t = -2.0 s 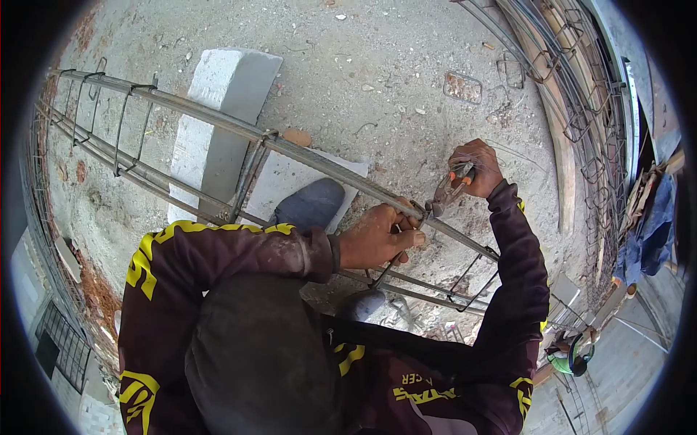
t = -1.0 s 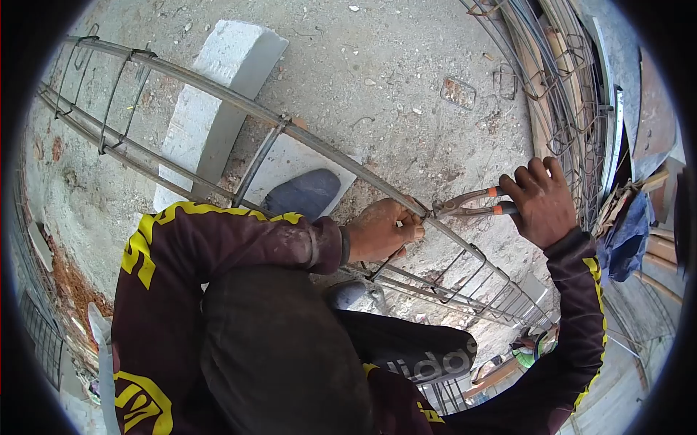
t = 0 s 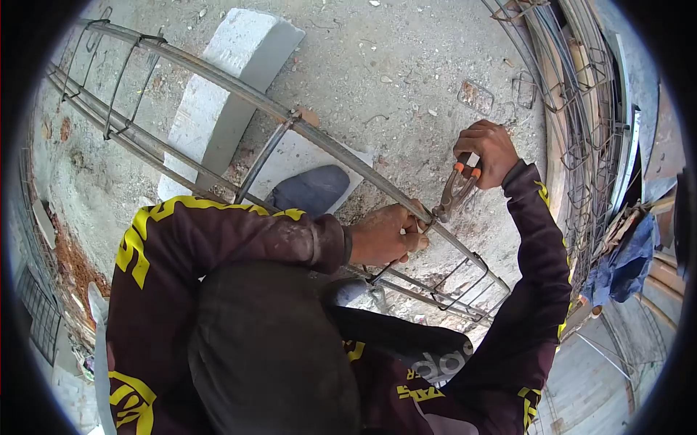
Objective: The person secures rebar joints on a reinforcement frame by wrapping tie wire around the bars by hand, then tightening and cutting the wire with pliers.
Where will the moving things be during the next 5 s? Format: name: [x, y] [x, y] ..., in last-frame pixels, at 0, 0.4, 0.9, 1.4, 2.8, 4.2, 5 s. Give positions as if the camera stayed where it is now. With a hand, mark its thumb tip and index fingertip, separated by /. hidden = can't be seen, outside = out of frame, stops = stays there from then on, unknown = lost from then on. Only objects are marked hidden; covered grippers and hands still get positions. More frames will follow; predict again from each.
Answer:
pliers with black and orange handles: [458, 185] [491, 232] [506, 257] [499, 218] [539, 225] [525, 288] [481, 354]
thin tie wire: [432, 221] [433, 221] [434, 222] [435, 222] hidden [485, 293] [472, 346]
left hand: [426, 242]/[409, 249] [440, 251]/[433, 238] [477, 292]/[495, 236] [518, 183]/[520, 159] [535, 239]/[531, 194] [505, 281]/[512, 258] [503, 348]/[527, 321]
right hand: [469, 165]/[464, 155] [508, 257]/[516, 250] [494, 275]/[499, 254] [555, 221]/[556, 210] [548, 209]/[555, 187] [516, 313]/[521, 307] [455, 358]/[480, 328]

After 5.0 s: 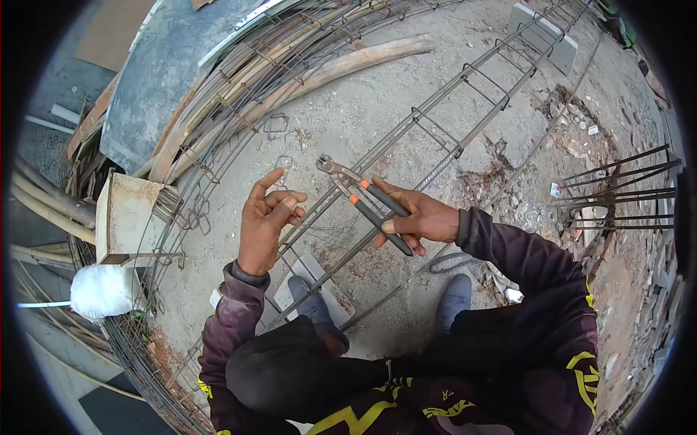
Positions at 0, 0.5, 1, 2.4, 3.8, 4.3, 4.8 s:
pliers with black and orange handles: [363, 196] [383, 245] hidden [390, 261] stops
thin tie wire: [319, 226] [260, 202] [360, 242] [417, 222] [427, 207] [393, 188] [390, 209]
left hand: [293, 198]/[282, 171] [216, 204]/[212, 199] [312, 217]/[307, 212] [377, 198]/[367, 192] [348, 141]/[342, 129] [261, 129]/[254, 128] [235, 136]/[226, 138]
right hand: [388, 226]/[381, 180] [430, 282]/[416, 275] [402, 277]/[400, 265] [425, 237]/[430, 229] [462, 239]/[456, 253] [456, 221]/[450, 230] [473, 260]/[472, 264]

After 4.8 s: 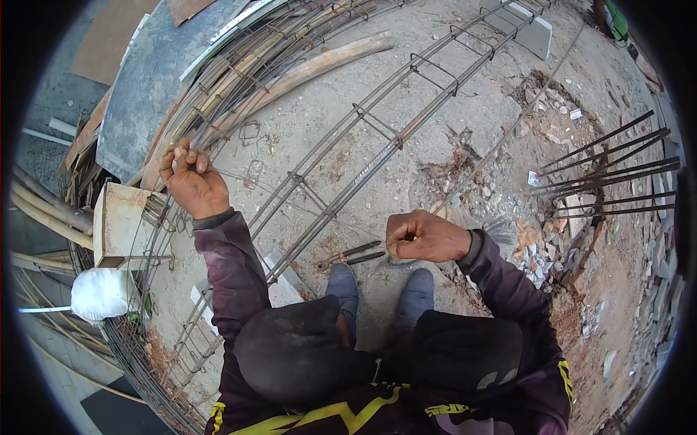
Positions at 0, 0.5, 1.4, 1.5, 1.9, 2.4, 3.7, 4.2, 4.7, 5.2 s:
thin tie wire: [294, 199] [308, 214] [364, 186] [364, 200] [332, 201] [315, 227] [323, 213] stops
left hand: [176, 149]/[170, 151] [194, 160]/[191, 162] [302, 136]/[297, 134] [319, 148]/[315, 145] [321, 189]/[321, 186] [293, 226]/[290, 212] [307, 210]/[318, 214] [310, 202]/[318, 212] [319, 199]/[320, 214] [317, 197]/[323, 212]
right hand: [394, 248]/[396, 253] [404, 250]/[407, 259] [410, 215]/[398, 199] [411, 230]/[399, 218] [339, 207]/[329, 206] [349, 246]/[344, 248] [328, 220]/[327, 209] [328, 220]/[323, 211] [330, 218]/[331, 209] [328, 215]/[320, 206]

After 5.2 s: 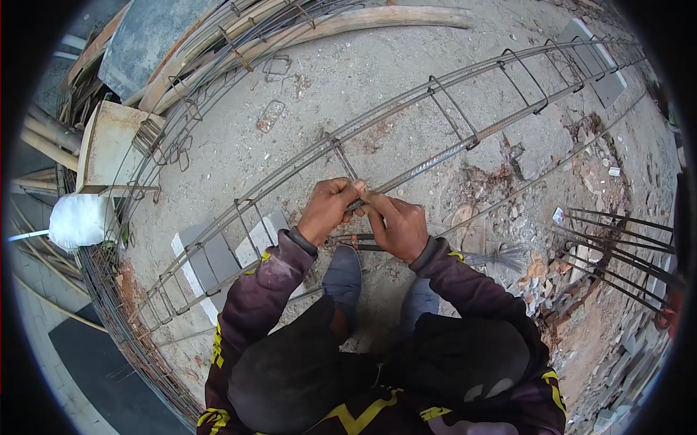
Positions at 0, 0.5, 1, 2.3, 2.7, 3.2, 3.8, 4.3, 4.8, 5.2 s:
right hand: [370, 208]/[365, 195] [377, 213]/[361, 206] [388, 218]/[384, 211] [375, 187]/[363, 168] [393, 214]/[382, 198] [387, 211]/[375, 199] [359, 213]/[363, 205] [381, 219]/[388, 214] [374, 187]/[379, 187] [367, 223]/[361, 226]

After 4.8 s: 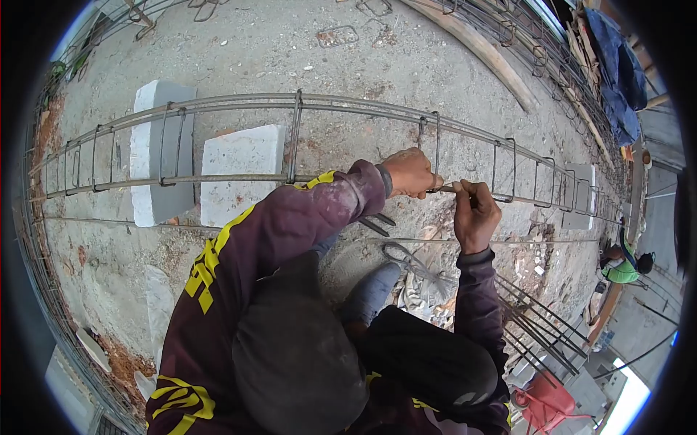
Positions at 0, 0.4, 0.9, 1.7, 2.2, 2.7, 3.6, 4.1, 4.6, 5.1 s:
pliers with black and orange handles: [370, 222] [370, 222] [372, 218] [465, 243] [465, 231] [461, 228] [467, 227] [482, 174] [474, 225] [454, 220]
thin tie wire: [444, 190] [437, 201] [438, 210] [438, 210] [438, 194] [433, 196] [430, 193] [432, 188] [436, 191] [431, 188]
left hand: [442, 185]/[422, 191] [442, 179]/[421, 185] [442, 180]/[425, 188] [443, 170]/[419, 188] stops
right hand: [458, 188]/[462, 191] [453, 216]/[439, 213] [385, 247]/[386, 223] [465, 273]/[466, 258] [480, 270]/[479, 233] [485, 264]/[479, 227] [505, 265]/[504, 234] [525, 161]/[522, 151] [492, 255]/[500, 251] [456, 240]/[466, 233]

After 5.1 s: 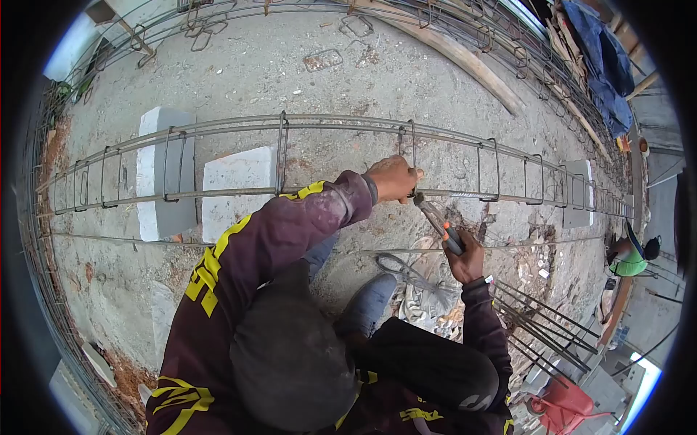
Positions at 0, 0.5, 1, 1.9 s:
pliers with black and orange handles: [440, 224] [448, 227] [426, 252] [427, 266]
left hand: [421, 173]/[401, 190] [420, 175]/[404, 190] [411, 174]/[401, 177] [432, 279]/[430, 257]
right hand: [445, 244]/[455, 236] [458, 251]/[465, 242] [434, 303]/[425, 305] [420, 296]/[423, 300]

